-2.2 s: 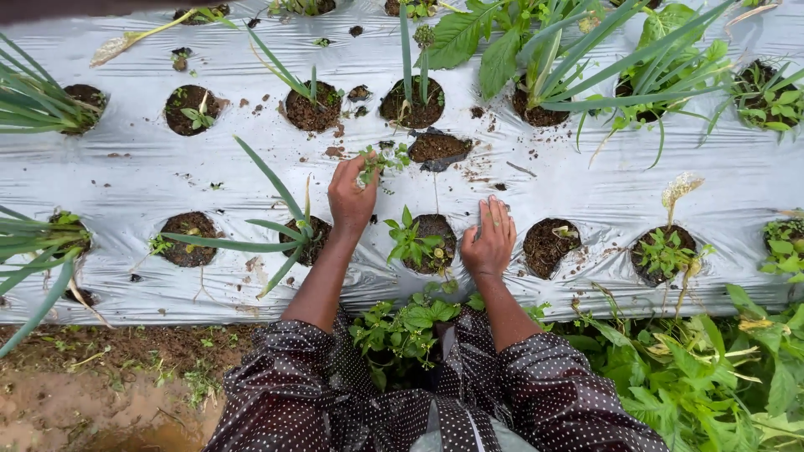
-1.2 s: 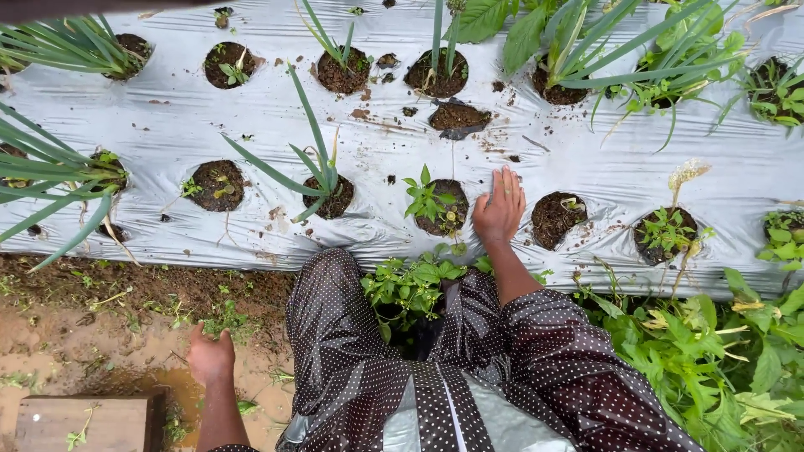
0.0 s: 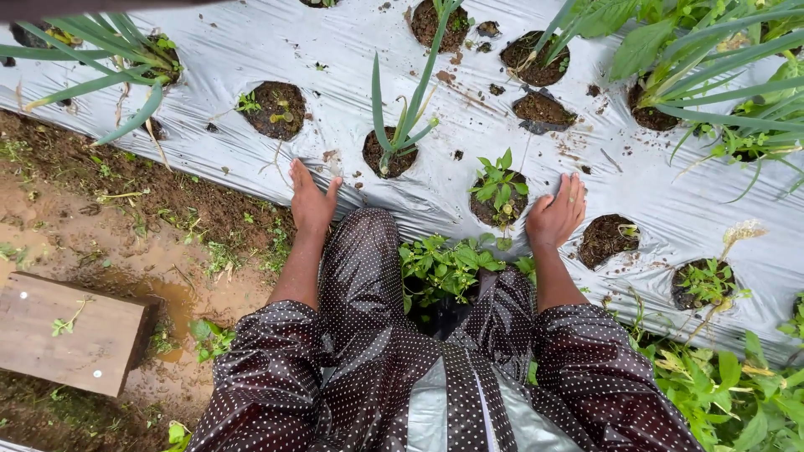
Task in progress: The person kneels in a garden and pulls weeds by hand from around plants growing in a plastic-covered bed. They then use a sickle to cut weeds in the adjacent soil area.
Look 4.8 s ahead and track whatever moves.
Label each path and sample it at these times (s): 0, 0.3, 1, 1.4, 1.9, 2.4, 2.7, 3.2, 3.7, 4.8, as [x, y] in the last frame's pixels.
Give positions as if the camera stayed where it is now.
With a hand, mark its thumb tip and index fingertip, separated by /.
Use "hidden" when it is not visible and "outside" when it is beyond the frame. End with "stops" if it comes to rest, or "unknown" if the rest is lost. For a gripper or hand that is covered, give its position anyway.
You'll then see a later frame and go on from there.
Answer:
left hand: [340, 180]/[296, 162] [354, 201]/[334, 175] [464, 160]/[460, 137] [461, 158]/[459, 135] stops
right hand: [550, 195]/[565, 175] [549, 195]/[564, 174] [551, 198]/[563, 175] [569, 97]/[577, 84] [567, 51]/[566, 51] [573, 43]/[569, 49] [552, 41]/[555, 36] [549, 39]/[554, 36] [558, 17]/[591, 28] [537, 28]/[531, 26]

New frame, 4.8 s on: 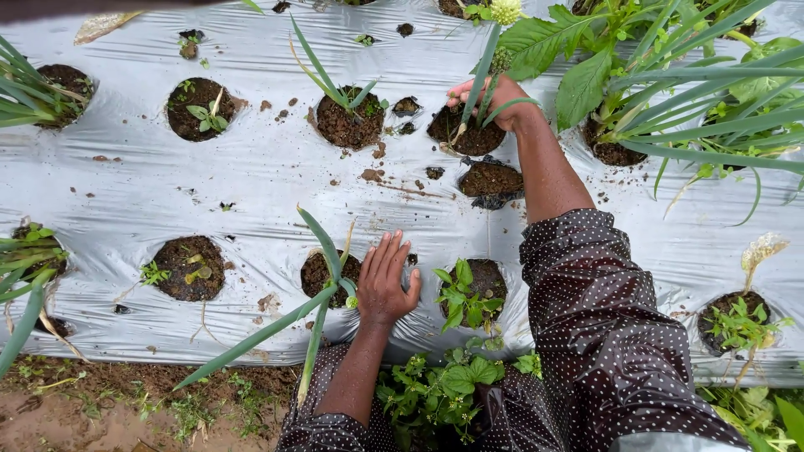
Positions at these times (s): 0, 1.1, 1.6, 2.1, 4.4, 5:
left hand: [414, 269]/[408, 242] [418, 269]/[409, 240] [420, 271]/[412, 242] [415, 267]/[409, 241] [452, 306]/[450, 278] [434, 282]/[435, 253]
right hand: [460, 96]/[452, 94] [452, 102]/[456, 101] [537, 98]/[539, 109] [621, 396]/[612, 402] outside outside

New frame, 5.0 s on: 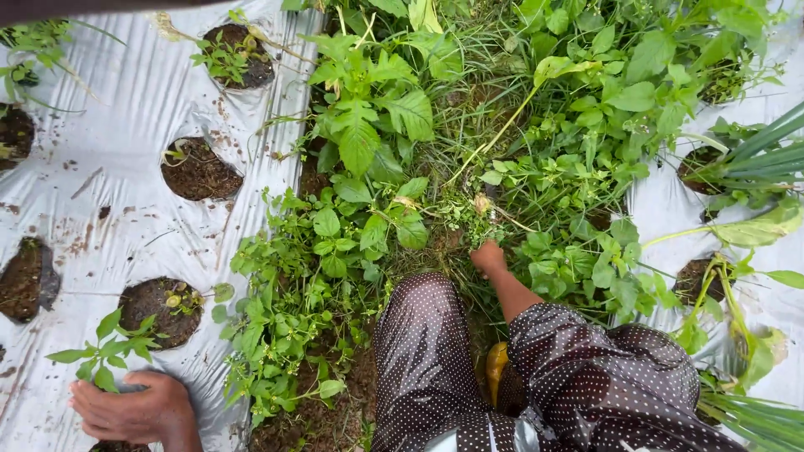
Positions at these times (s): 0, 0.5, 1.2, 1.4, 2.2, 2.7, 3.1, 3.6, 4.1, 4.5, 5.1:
sickle with wooden handle: hidden hidden [470, 193] [486, 148] [519, 112] [479, 155] [426, 215] [420, 227] [404, 234] [399, 234] [399, 228]
pale wilted plant stalk: hidden hidden hidden hidden [473, 95] [438, 127] [394, 211] [402, 218] [396, 221] [393, 221] [388, 216]
left hand: [120, 382]/[80, 383] [123, 379]/[82, 382] [125, 385]/[78, 390] [128, 384]/[83, 389] [199, 446]/outside [315, 304]/[255, 293] [405, 217]/[361, 196] [388, 213]/[354, 197] [360, 219]/[323, 215] [355, 217]/[317, 215] [374, 218]/[337, 209]
right hand: [476, 254]/[489, 247] [484, 255]/[496, 239] [466, 177]/[465, 176] [487, 136]/[482, 140] [533, 164]/[553, 146] [491, 194]/[479, 191] [466, 247]/[465, 227] [467, 258]/[461, 236] [465, 262]/[458, 238] [462, 263]/[454, 242] [456, 262]/[452, 241]

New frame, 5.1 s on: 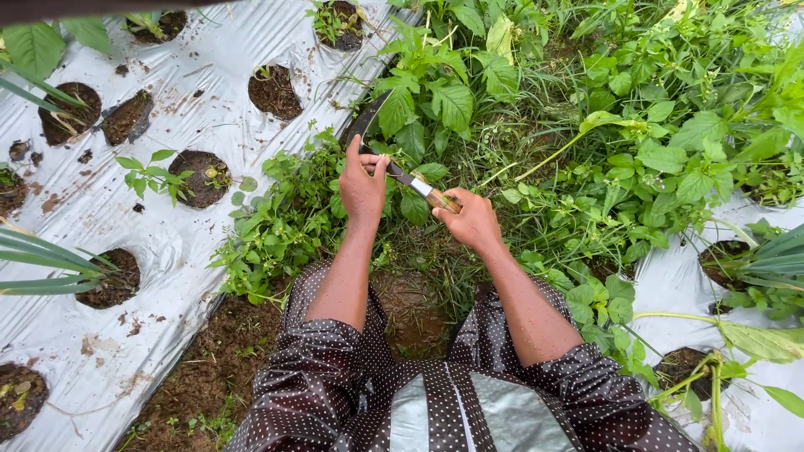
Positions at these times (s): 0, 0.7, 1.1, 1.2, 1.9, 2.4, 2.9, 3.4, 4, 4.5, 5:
sickle with wooden handle: [400, 173] [417, 165] [450, 144] [467, 139] [506, 122] [428, 140] [358, 167] [297, 200] [280, 205] [301, 173] [367, 198]
pale wilted plant stalk: [396, 162] [411, 160] [442, 153] [450, 154] [425, 244] [425, 244] [425, 244] [425, 244] [425, 244] hidden hidden
left hand: [385, 162]/[358, 140] [407, 171]/[388, 141] [415, 181]/[404, 149] [416, 189]/[410, 157] [410, 223]/[397, 191] [340, 206]/[314, 173] [177, 318]/[141, 317] [196, 334]/[156, 322] [179, 340]/[151, 323] [178, 342]/[152, 323] [186, 348]/[151, 330]
right hand: [435, 218]/[440, 203] [441, 207]/[451, 194] [456, 188]/[468, 182] [461, 181]/[470, 179] [479, 183]/[474, 174] [432, 205]/[422, 196] [374, 233]/[356, 223] [308, 248]/[301, 256] [295, 241]/[286, 264] [322, 196]/[303, 228] [382, 219]/[385, 235]

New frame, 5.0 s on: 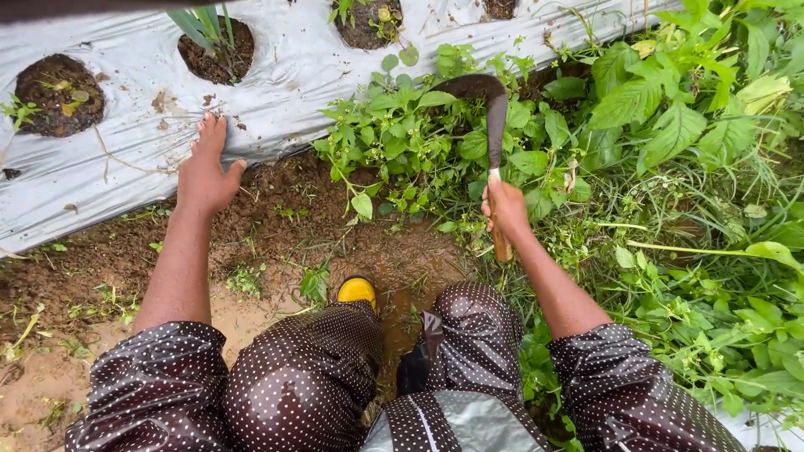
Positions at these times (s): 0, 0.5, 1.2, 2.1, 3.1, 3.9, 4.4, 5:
sickle with wooden handle: [495, 148] [477, 147] [463, 181] [481, 209] [515, 169] [507, 170] stops
bushy clump of green weeds: [396, 144] [396, 144] [391, 172] [408, 172] stops
right hand: [493, 180]/[482, 196] [473, 172]/[464, 192] [464, 200]/[472, 226] [484, 213]/[480, 233] [506, 188]/[487, 205] [502, 190]/[485, 208] stops

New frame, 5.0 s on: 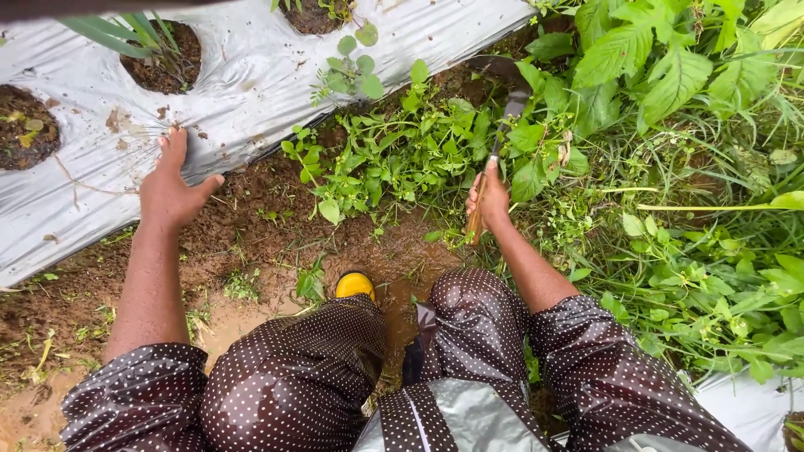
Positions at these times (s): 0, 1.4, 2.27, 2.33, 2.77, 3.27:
sickle with wooden handle: [498, 141] [497, 158] [475, 162] [468, 169] [443, 142] [398, 128]
bushy clump of green weeds: [392, 153] [398, 170] [381, 183] [377, 185] [353, 190] [353, 190]
left hand: [220, 176]/[177, 125] [222, 176]/[180, 124] [223, 180]/[185, 135] [221, 187]/[183, 143] [187, 273]/[147, 244] unknown
right hand: [490, 163]/[474, 184] [489, 177]/[482, 199] [473, 188]/[477, 204] [467, 191]/[473, 208] [451, 170]/[452, 186] [406, 159]/[407, 171]

